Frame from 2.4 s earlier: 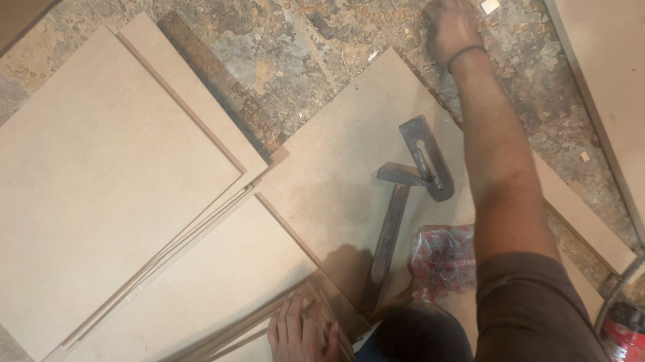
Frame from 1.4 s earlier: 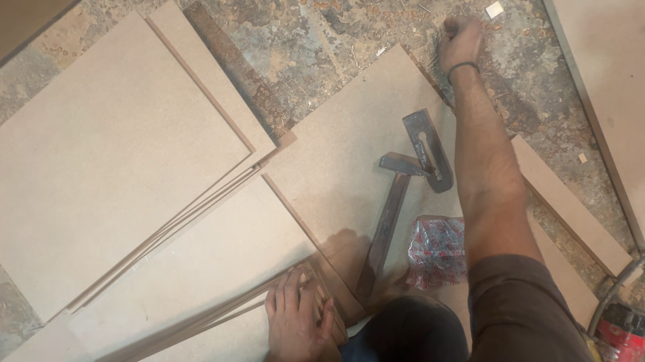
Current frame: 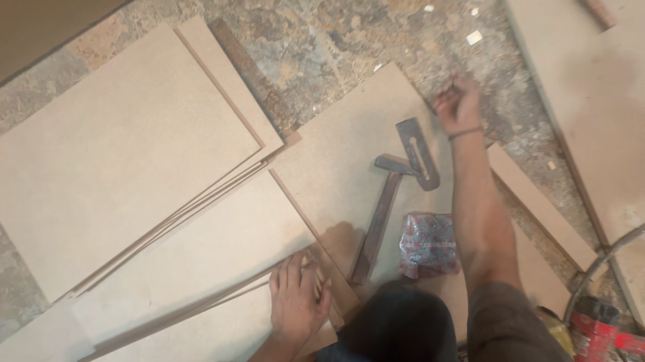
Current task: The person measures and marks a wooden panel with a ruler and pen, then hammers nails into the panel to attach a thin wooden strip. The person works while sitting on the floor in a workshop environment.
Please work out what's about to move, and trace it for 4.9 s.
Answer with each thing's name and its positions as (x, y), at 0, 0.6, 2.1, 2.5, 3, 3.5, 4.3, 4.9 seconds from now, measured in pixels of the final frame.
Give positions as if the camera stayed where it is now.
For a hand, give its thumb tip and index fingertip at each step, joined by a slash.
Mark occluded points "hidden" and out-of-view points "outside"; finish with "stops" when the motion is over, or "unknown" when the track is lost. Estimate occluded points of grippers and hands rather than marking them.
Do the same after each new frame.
bunch of small nails: (441, 98) (427, 79) (417, 76) hidden hidden hidden outside outside
left hand: (327, 283)/(314, 261) (327, 284)/(313, 264) (326, 282)/(313, 262) (327, 276)/(311, 253) (319, 279)/(321, 265) (262, 352)/(282, 347) outside outside
right hand: (456, 70)/(452, 68) (423, 79)/(421, 75) (417, 72)/(413, 72) (426, 138)/(418, 141) (332, 276)/(328, 269) outside outside (352, 345)/(355, 350)

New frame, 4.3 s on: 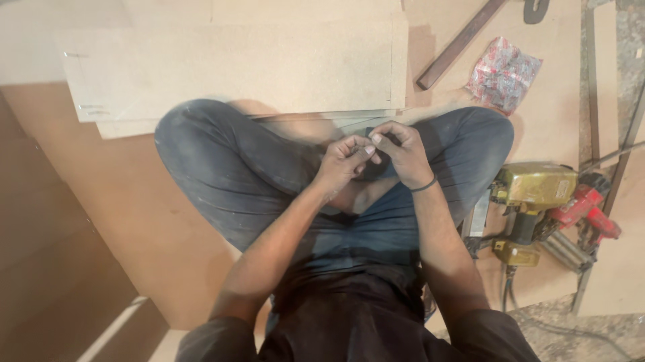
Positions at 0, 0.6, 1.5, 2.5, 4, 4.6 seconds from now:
wooden-handled hammer: (468, 36) (468, 36) (468, 36) (468, 36) (445, 122) (437, 123)
thin steel nail: hidden hidden (378, 130) (366, 89) (385, 78) (387, 80)
left hand: (370, 149)/(373, 150) (359, 126)/(370, 134) (367, 139)/(377, 142) (364, 89)/(367, 87) (382, 76)/(385, 76) (385, 76)/(387, 76)
right hand: (374, 138)/(373, 139) (414, 116)/(413, 124) (386, 121)/(387, 126) (395, 93)/(404, 71) (429, 147)/(439, 138) (426, 143)/(435, 133)

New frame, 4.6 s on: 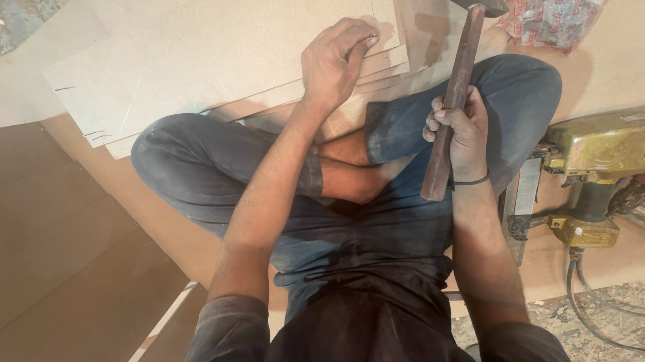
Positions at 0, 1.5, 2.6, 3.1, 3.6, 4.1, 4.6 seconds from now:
wooden-handled hammer: (459, 80) (463, 80) (422, 84) (410, 88) (453, 94) (420, 83) (425, 77)
right hand: (441, 113)/(453, 97) (438, 120)/(458, 100) (419, 140)/(439, 101) (418, 139)/(435, 102) (439, 152)/(460, 115) (423, 136)/(438, 99) (426, 130)/(441, 94)

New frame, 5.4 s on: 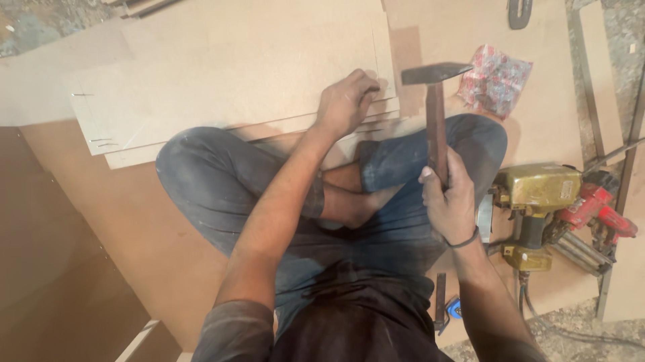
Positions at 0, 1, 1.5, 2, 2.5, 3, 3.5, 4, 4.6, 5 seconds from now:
wooden-handled hammer: (436, 126) (416, 126) (433, 123) (417, 65) (433, 75) (428, 76) (424, 80) (425, 82) stops
bunch of small nails: hidden hidden hidden hidden (343, 127) (351, 117) (354, 116) (361, 123) (348, 113) hidden
thin steel nail: hidden hidden hidden hidden hidden hidden hidden (370, 106) (335, 100) (362, 90)
left hand: (371, 94)/(376, 88) (372, 93)/(369, 74) (368, 97)/(368, 82) (328, 71)/(317, 52) (340, 114)/(346, 100) (343, 107)/(353, 105) (343, 100)/(353, 101) (364, 108)/(371, 106) (330, 93)/(339, 98) (364, 90)/(365, 89)
right hand: (427, 171)/(436, 144) (417, 160)/(427, 133) (427, 162)/(432, 142) (399, 88)/(408, 79) (406, 98)/(416, 95) (403, 102)/(411, 98) stops

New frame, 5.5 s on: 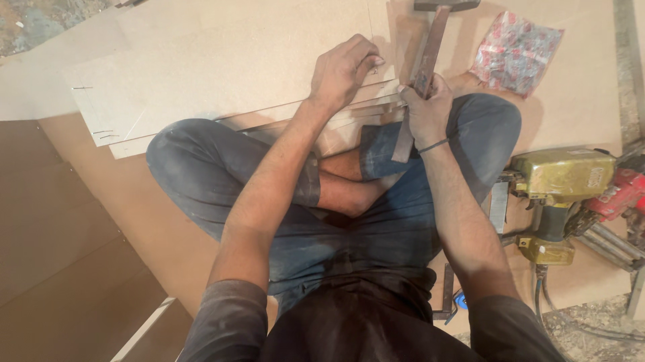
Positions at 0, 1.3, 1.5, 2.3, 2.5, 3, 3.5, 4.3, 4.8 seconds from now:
wooden-handled hammer: (427, 62) (422, 72) (420, 74) (420, 74) (421, 74) (420, 76) (420, 77) (421, 73) (431, 75)

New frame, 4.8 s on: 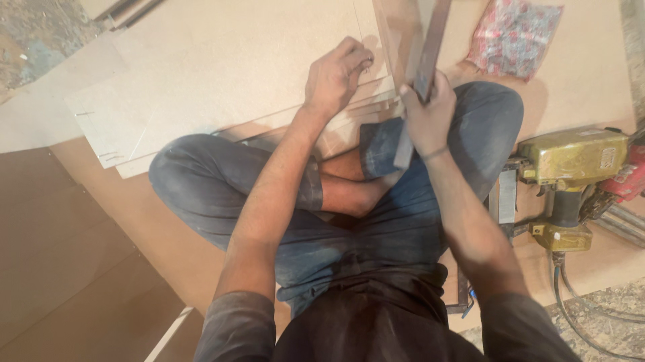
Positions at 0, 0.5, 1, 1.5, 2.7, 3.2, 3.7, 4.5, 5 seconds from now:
wooden-handled hammer: (426, 65) (416, 93) (427, 90) (413, 92) (425, 94) (410, 83) (420, 76) (410, 91) (428, 78)
left hand: (367, 63)/(370, 58) (362, 60)/(372, 56) (368, 57)/(373, 55) (367, 60)/(372, 58) (354, 69)/(371, 57) stops
right hand: (403, 87)/(416, 72) (412, 138)/(423, 110) (419, 135)/(434, 106) (414, 139)/(425, 109) (425, 139)/(435, 107) (423, 126)/(432, 92) (424, 123)/(433, 90) (424, 130)/(430, 98) (430, 125)/(442, 95)

